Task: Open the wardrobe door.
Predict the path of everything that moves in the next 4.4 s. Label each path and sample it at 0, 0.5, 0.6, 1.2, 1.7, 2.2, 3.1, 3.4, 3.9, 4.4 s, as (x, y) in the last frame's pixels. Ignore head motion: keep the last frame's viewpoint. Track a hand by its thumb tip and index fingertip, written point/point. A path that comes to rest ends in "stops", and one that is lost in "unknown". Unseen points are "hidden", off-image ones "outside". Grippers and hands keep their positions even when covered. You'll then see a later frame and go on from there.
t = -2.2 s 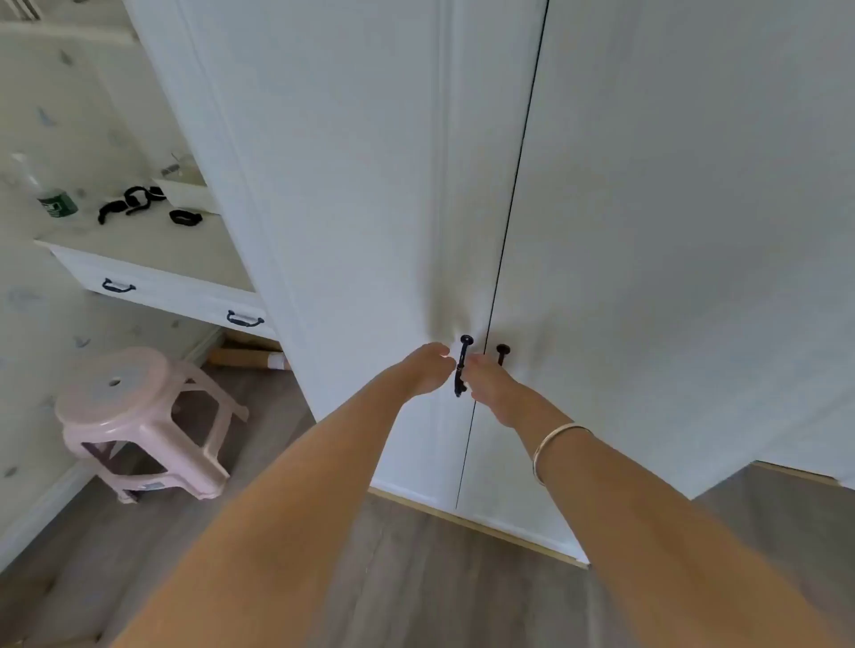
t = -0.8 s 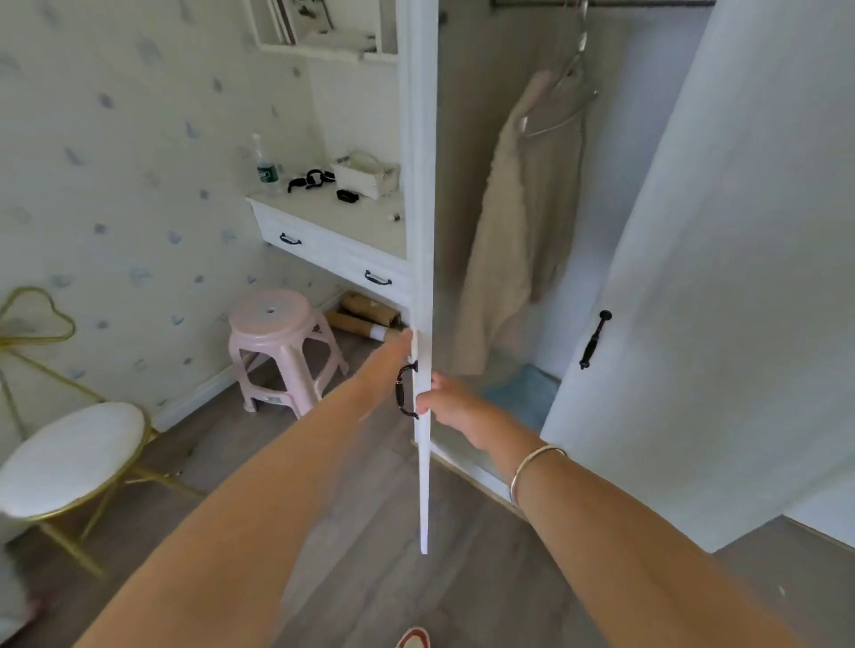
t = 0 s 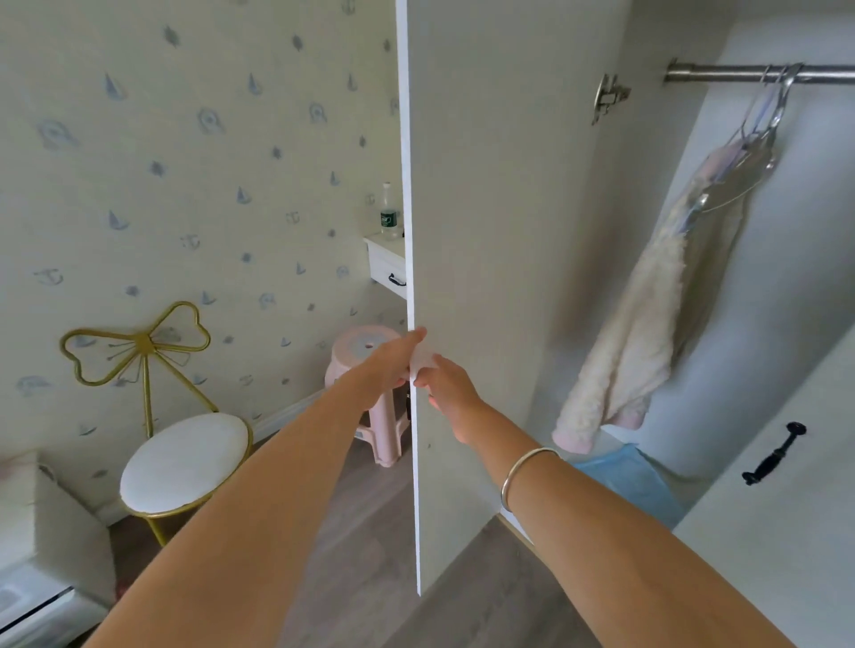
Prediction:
white wardrobe door: (494, 267) (478, 256) (480, 256) (539, 273) (539, 273) (539, 273) (539, 273) hidden hidden hidden
white wardrobe door: (795, 514) (795, 514) (795, 514) (795, 514) (795, 514) outside outside outside hidden hidden
left hand: (426, 332)/(429, 356) (390, 306)/(405, 332) (392, 320)/(400, 334) (603, 415)/(603, 422) (770, 393)/(775, 402) (802, 384)/(808, 392) outside outside unknown
right hand: (420, 382)/(411, 361) (368, 360)/(401, 329) (384, 361)/(399, 331) (641, 429)/(640, 432) (815, 463)/(805, 456) (775, 467)/(780, 456) outside outside unknown

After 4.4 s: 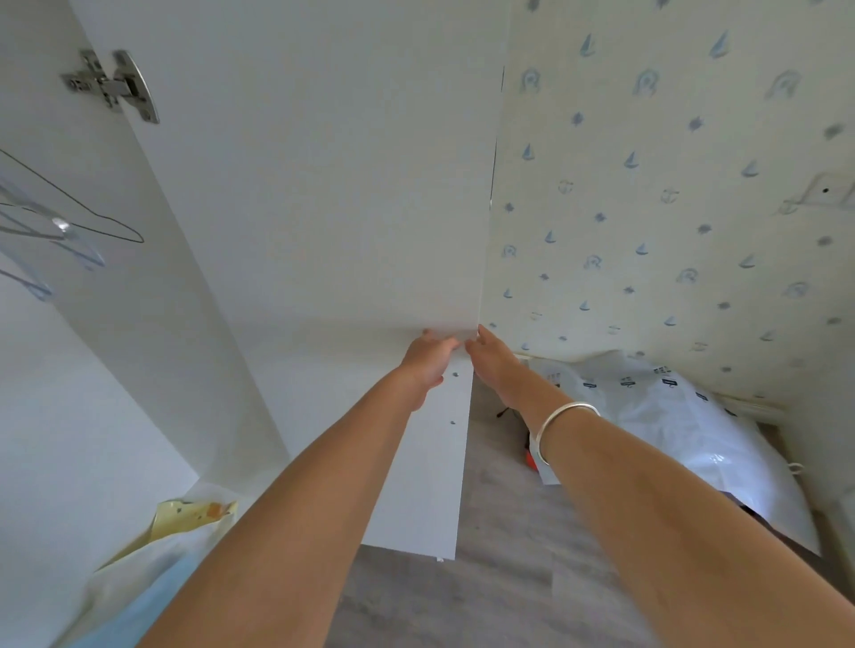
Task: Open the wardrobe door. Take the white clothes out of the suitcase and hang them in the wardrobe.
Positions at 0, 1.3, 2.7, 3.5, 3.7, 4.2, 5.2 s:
white wardrobe door: (341, 240) hidden hidden hidden hidden hidden (137, 141)
white T-shirt: hidden outside outside hidden hidden hidden (677, 616)
left hand: (454, 342)/(447, 332) outside outside unknown
right hand: (474, 345)/(459, 338) outside outside unknown

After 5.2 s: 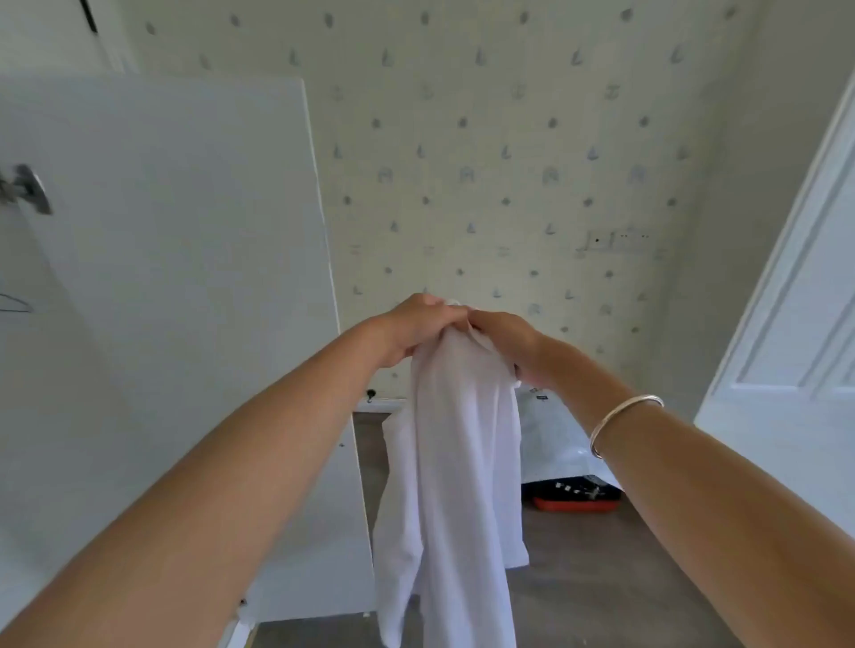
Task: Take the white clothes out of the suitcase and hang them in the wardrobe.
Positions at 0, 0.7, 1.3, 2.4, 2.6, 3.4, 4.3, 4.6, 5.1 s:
white T-shirt: (454, 474) (223, 474) (117, 493) outside outside outside outside outside outside
left hand: (472, 319)/(470, 328) (172, 341)/(182, 342) outside outside outside outside outside outside outside
right hand: (458, 315)/(449, 339) (190, 326)/(178, 350) outside outside outside outside outside outside outside

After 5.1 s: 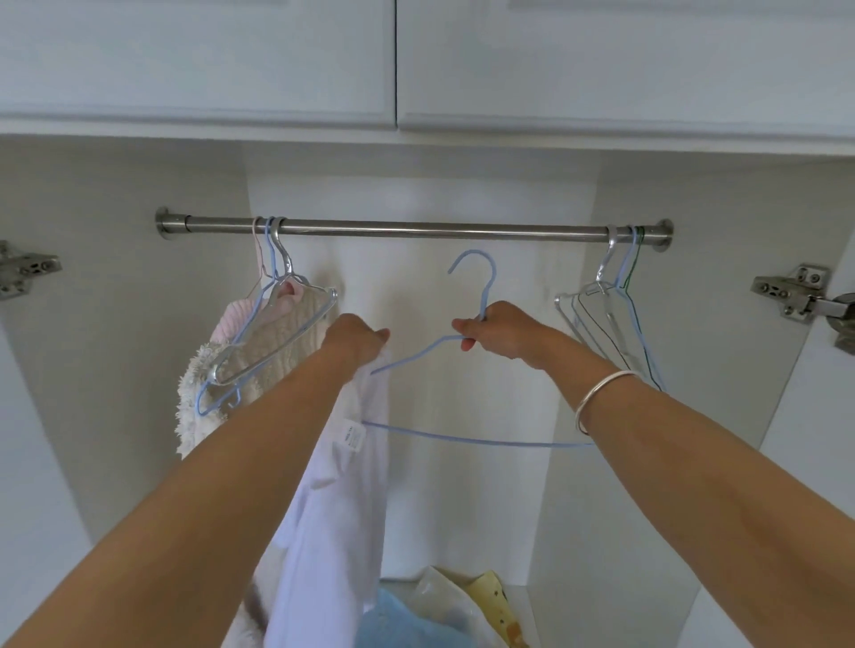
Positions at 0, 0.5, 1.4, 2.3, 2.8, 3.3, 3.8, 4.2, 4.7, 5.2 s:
white T-shirt: (334, 514) (421, 463) (399, 452) (392, 442) (416, 450) (420, 458) (446, 465) (462, 465) (463, 465) (465, 444)
blue wire hanger: (474, 383) (467, 369) (455, 326) (400, 318) (393, 326) (407, 340) (436, 358) (426, 352) (441, 335) (463, 316)
left hand: (387, 330)/(369, 348) (429, 300)/(444, 299) (463, 288)/(421, 295) (399, 267)/(377, 288) (387, 284)/(366, 299) (433, 292)/(390, 311) (452, 327)/(432, 321) (401, 320)/(408, 314) (359, 337)/(357, 347) (389, 325)/(364, 323)
right hand: (455, 317)/(465, 347) (462, 294)/(455, 314) (447, 366)/(443, 363) (512, 379)/(498, 364) (542, 357)/(521, 348) (524, 319)/(503, 324) (478, 336)/(480, 362) (466, 325)/(493, 339) (482, 311)/(511, 329) (514, 280)/(552, 306)

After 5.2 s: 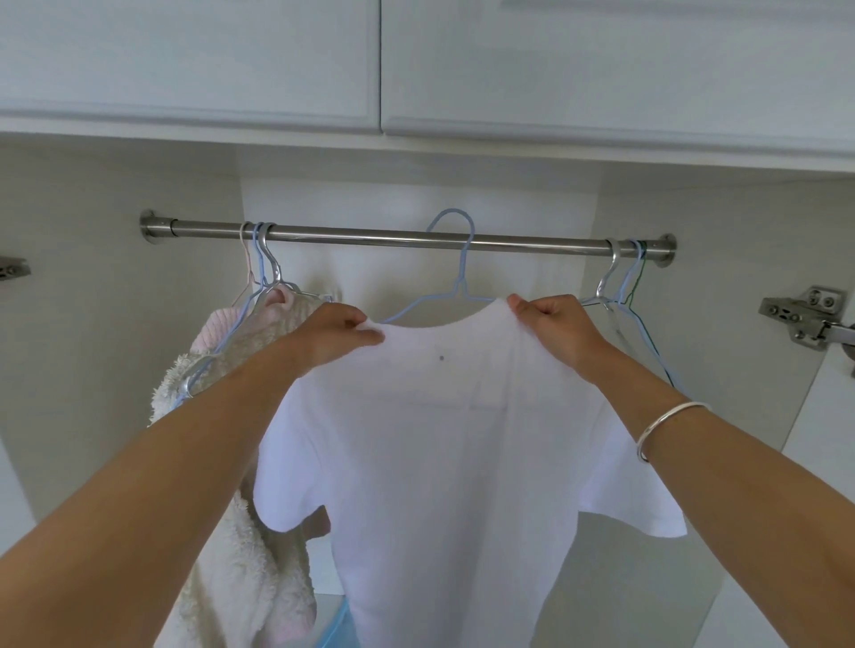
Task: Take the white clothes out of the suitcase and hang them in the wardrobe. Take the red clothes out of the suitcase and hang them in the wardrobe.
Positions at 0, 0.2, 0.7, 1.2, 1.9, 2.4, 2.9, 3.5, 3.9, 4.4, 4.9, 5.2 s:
white T-shirt: (454, 468) (436, 472) (428, 458) (435, 458) (454, 494) (390, 501) (316, 488) (279, 481) (238, 498) (290, 453) hidden hidden
blue wire hanger: (454, 331) (441, 336) (421, 327) (430, 315) (426, 364) (372, 356) (340, 307) (274, 313) (267, 320) (281, 318) hidden hidden
left hand: (378, 339)/(350, 336) (412, 317)/(377, 320) (391, 287)/(380, 306) (376, 304)/(358, 314) (417, 327)/(415, 326) (374, 361)/(370, 362) (338, 287)/(350, 285) (264, 315)/(268, 324) (259, 301)/(264, 324) (466, 424)/(472, 433) outside unknown
right hand: (509, 294)/(549, 322) (493, 303)/(507, 335) (494, 333)/(530, 355) (488, 295)/(514, 328) (471, 374)/(465, 383) (359, 385)/(360, 371) (321, 296)/(324, 294) (252, 333)/(245, 325) (235, 337)/(241, 335) (483, 452)/(481, 462) outside unknown

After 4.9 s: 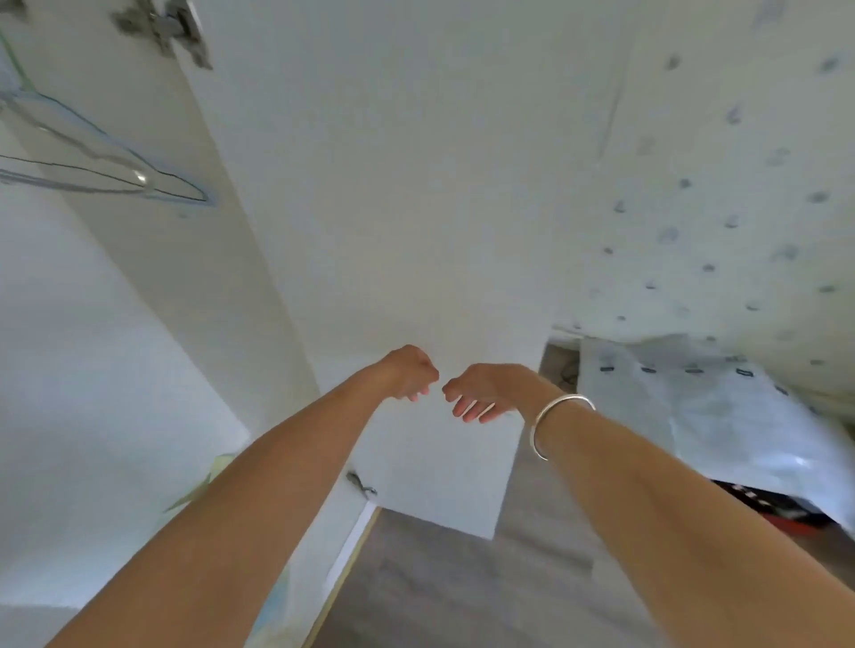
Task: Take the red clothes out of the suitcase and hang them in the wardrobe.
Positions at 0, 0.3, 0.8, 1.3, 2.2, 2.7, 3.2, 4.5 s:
left hand: (433, 375)/(432, 383) (666, 461)/(662, 474) outside outside outside outside unknown
right hand: (446, 393)/(450, 403) (684, 491)/(679, 503) outside unknown

